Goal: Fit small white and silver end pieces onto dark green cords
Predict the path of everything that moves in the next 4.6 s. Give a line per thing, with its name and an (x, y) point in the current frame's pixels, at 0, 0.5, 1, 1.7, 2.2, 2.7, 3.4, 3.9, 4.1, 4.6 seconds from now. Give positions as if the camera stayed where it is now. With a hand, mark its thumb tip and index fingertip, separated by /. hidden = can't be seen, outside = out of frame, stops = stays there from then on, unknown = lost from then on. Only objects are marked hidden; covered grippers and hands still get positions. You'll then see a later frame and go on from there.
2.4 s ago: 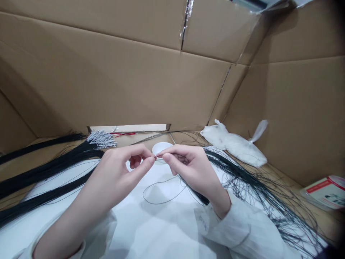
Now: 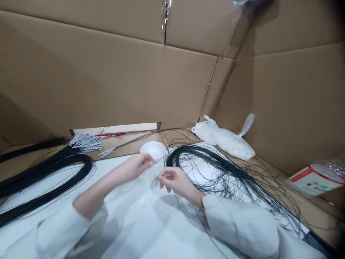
left hand: (153, 162)/(154, 165) (161, 159)/(161, 156) (159, 153)/(157, 154) (158, 148)/(158, 150) (156, 147)/(157, 149) (155, 150)/(156, 150) (148, 164)/(151, 163) (161, 157)/(160, 157) (160, 155)/(158, 155) (160, 149)/(157, 151)
right hand: (158, 179)/(158, 183) (156, 186)/(157, 188) stops

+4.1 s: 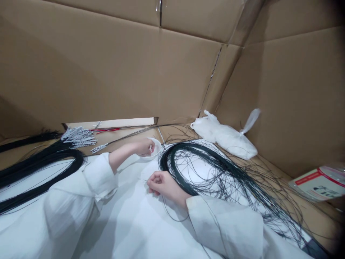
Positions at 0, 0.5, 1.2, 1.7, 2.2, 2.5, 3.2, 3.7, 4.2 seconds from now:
single dark green cord: (170, 216) (170, 215) (170, 214) (134, 215) (132, 218) (142, 198) (147, 175) (138, 171) (175, 209)
left hand: (155, 152)/(153, 152) (155, 145)/(152, 147) (149, 145)/(150, 145) (139, 174)/(140, 178) (138, 176)/(141, 177) (136, 176)/(139, 174) (131, 178)/(130, 175) (131, 176)/(137, 175) (131, 175)/(136, 177)
right hand: (147, 183)/(149, 186) (147, 183)/(149, 186) (149, 185)/(149, 186) (139, 216)/(139, 220) (140, 219)/(139, 223) (143, 200)/(143, 204) (149, 177)/(147, 175) (140, 174)/(136, 173) (139, 174)/(135, 175)

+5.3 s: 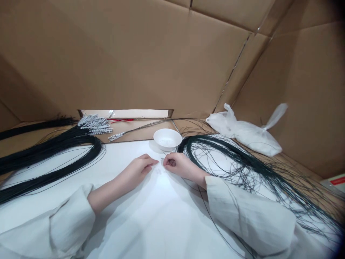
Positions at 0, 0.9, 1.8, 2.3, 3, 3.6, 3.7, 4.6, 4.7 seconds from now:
single dark green cord: (204, 201) (208, 206) (207, 205) (207, 204) (208, 206) stops
left hand: (149, 166)/(159, 164) (146, 167)/(155, 167) (156, 169)/(159, 172) (149, 170)/(154, 171) (159, 171)/(158, 175) (166, 127)/(167, 127) (164, 134)/(166, 134) (169, 174)/(167, 175) (167, 174)/(166, 175)
right hand: (168, 166)/(164, 168) (174, 174)/(167, 173) (169, 176)/(166, 173) (170, 175)/(167, 175) (174, 177)/(166, 173) (174, 174)/(170, 172) (176, 176)/(170, 172) (174, 176)/(173, 174) (174, 176)/(173, 175)

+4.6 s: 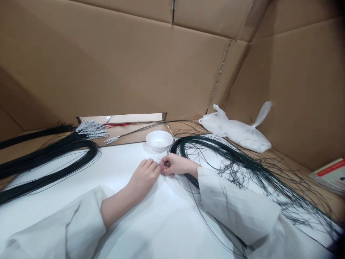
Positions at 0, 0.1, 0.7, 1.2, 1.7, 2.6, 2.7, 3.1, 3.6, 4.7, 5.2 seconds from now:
single dark green cord: (196, 203) (196, 202) (196, 202) (197, 204) (198, 207) (154, 195) (154, 195) (156, 193) (154, 191) (157, 193) (158, 192)
small white end piece: hidden hidden hidden hidden hidden hidden hidden (135, 169) (152, 189) (155, 191) (156, 192)
left hand: (159, 172)/(158, 174) (158, 172)/(157, 174) (134, 131)/(136, 131) (135, 148)/(138, 148) (133, 171)/(132, 173) (138, 170)/(137, 173) (138, 170)/(136, 173) (134, 171)/(134, 173) (150, 190)/(150, 192) (156, 189)/(157, 192) (157, 189)/(157, 194)
right hand: (164, 175)/(163, 173) (164, 174)/(163, 173) (164, 175)/(162, 173) (165, 167)/(163, 170) (160, 162)/(158, 164) (156, 193)/(151, 195) (156, 194)/(152, 197) (156, 195)/(154, 194) (154, 192)/(152, 191) (156, 196)/(158, 199) (157, 195)/(159, 198)

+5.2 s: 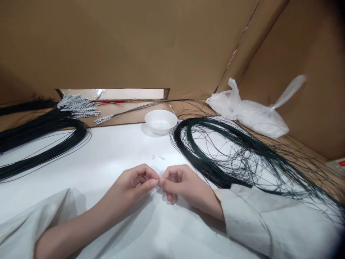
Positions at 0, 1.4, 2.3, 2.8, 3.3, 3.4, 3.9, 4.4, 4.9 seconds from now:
left hand: (160, 179)/(160, 183) (160, 182)/(159, 185) (158, 182)/(158, 184) (159, 181)/(158, 183) (157, 181)/(159, 183) (157, 181)/(158, 184) (156, 181)/(157, 185) (154, 183)/(156, 186) (152, 183)/(155, 186)

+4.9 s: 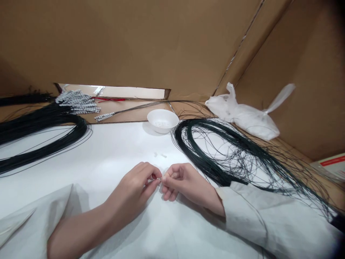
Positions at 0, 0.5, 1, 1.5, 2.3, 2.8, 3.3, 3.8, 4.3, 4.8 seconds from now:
small white end piece: hidden hidden hidden hidden hidden hidden hidden (153, 170) (158, 174) (160, 175)
left hand: (157, 180)/(159, 182) (159, 178)/(160, 181) (158, 179)/(161, 182) (156, 178)/(155, 181) (157, 180)/(156, 185) (136, 154)/(140, 151) (140, 150)/(142, 155) (153, 166)/(155, 170) (159, 171)/(160, 179) (160, 174)/(162, 176)
right hand: (160, 178)/(164, 184) (159, 176)/(164, 184) (158, 180)/(164, 185) (157, 181)/(161, 184) (167, 188)/(162, 186) (163, 179)/(165, 178) (160, 176)/(162, 176) (161, 177)/(163, 179) (161, 179)/(164, 182) (162, 179)/(166, 183)

